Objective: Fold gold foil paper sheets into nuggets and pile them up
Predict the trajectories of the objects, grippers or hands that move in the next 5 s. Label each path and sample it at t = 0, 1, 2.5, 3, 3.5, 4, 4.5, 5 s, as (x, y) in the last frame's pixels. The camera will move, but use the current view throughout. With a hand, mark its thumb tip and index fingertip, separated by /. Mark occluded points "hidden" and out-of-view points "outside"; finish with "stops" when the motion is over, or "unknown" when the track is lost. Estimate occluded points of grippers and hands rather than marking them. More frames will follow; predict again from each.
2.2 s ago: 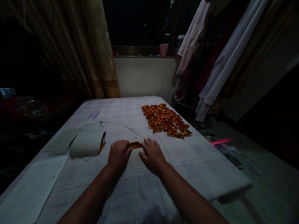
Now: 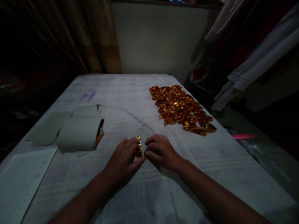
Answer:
left hand: (141, 157)/(142, 152) (143, 158)/(142, 153) (132, 157)/(140, 138) (129, 155)/(139, 138) (126, 151)/(139, 141) (131, 157)/(134, 162) (138, 166)/(138, 170) (141, 169)/(147, 163)
right hand: (145, 153)/(146, 153) (144, 154)/(146, 152) (154, 144)/(146, 135) (152, 144)/(142, 134) (143, 146)/(140, 145) (145, 164)/(143, 162) (145, 155)/(144, 156) (146, 155)/(145, 156)

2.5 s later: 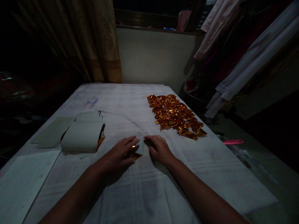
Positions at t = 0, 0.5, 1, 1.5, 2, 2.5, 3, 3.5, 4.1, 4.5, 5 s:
left hand: (131, 159)/(139, 141) (128, 157)/(138, 141) (125, 153)/(137, 144) (130, 159)/(132, 163) (136, 167)/(136, 171) (139, 170)/(145, 164) (138, 168)/(143, 164) (137, 169)/(143, 163) (138, 168)/(145, 161) (139, 168)/(144, 163) (137, 168)/(142, 166)
right hand: (152, 147)/(144, 139) (150, 147)/(140, 138) (141, 149)/(138, 147) (143, 164)/(141, 163) (143, 157)/(142, 158) (144, 157)/(143, 158) (145, 157)/(144, 157) (145, 155)/(145, 156) (144, 155)/(142, 155) (143, 158)/(142, 155) (142, 158)/(143, 154)

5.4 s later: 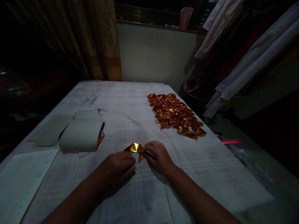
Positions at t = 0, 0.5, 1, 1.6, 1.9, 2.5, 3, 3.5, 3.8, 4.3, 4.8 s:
left hand: (134, 166)/(135, 170) (125, 158)/(130, 157) (127, 156)/(131, 156) (130, 154)/(130, 156) (131, 151)/(127, 155) (132, 151)/(136, 147) (129, 153)/(135, 148) (129, 152)/(131, 151) (127, 152)/(131, 153) (132, 159)/(134, 158) (137, 163)/(138, 152)
right hand: (144, 154)/(143, 154) (142, 163)/(138, 157) (141, 163)/(138, 155) (144, 151)/(143, 152) (144, 148)/(146, 151) (147, 146)/(145, 146) (138, 157)/(138, 143) (141, 156)/(139, 145) (144, 151)/(141, 149) (146, 150)/(145, 140) (147, 159)/(146, 145)

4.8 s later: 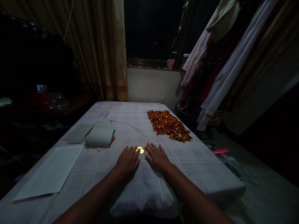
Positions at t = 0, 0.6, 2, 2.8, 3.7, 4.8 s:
gold foil paper sheet (nugget): (141, 150) (141, 146) (137, 144) (138, 145) (137, 136) (135, 137)
left hand: (138, 159)/(140, 151) (137, 154)/(138, 148) (133, 152)/(136, 148) (133, 147)/(133, 144) (133, 135)/(132, 133) (129, 138)/(131, 137)
right hand: (146, 155)/(145, 147) (145, 153)/(145, 144) (144, 153)/(145, 145) (143, 145)/(142, 142) (144, 138)/(143, 140) (142, 139)/(138, 138)

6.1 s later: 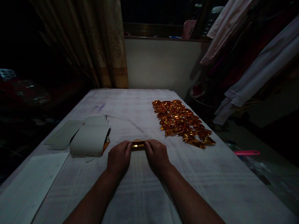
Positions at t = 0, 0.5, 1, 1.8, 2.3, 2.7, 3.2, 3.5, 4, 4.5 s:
gold foil paper sheet (nugget): (138, 145) (138, 145) (138, 146) (139, 146) (139, 146) (141, 146) (142, 146) (161, 135) (174, 138) (173, 138)
right hand: (146, 143)/(143, 145) (146, 143)/(143, 145) (146, 143)/(143, 146) (146, 143)/(143, 147) (146, 144)/(143, 146) (149, 143)/(147, 146) (150, 145)/(149, 146) (171, 137)/(168, 137) (183, 137)/(180, 137) (182, 137)/(180, 137)

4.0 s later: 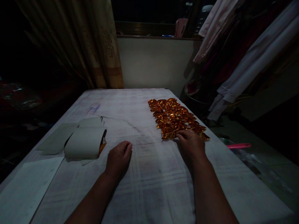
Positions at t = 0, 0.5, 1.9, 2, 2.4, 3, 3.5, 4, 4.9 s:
gold foil paper sheet (nugget): (170, 136) (170, 136) (167, 136) (167, 136) (166, 136) (166, 136) (166, 135) (166, 135) (164, 134)
right hand: (179, 135)/(176, 134) (178, 135)/(176, 134) (171, 134)/(167, 128) (171, 134)/(166, 128) (170, 134)/(166, 128) (170, 134)/(167, 127) (171, 136)/(168, 130) (170, 135)/(168, 129) (168, 134)/(168, 128)

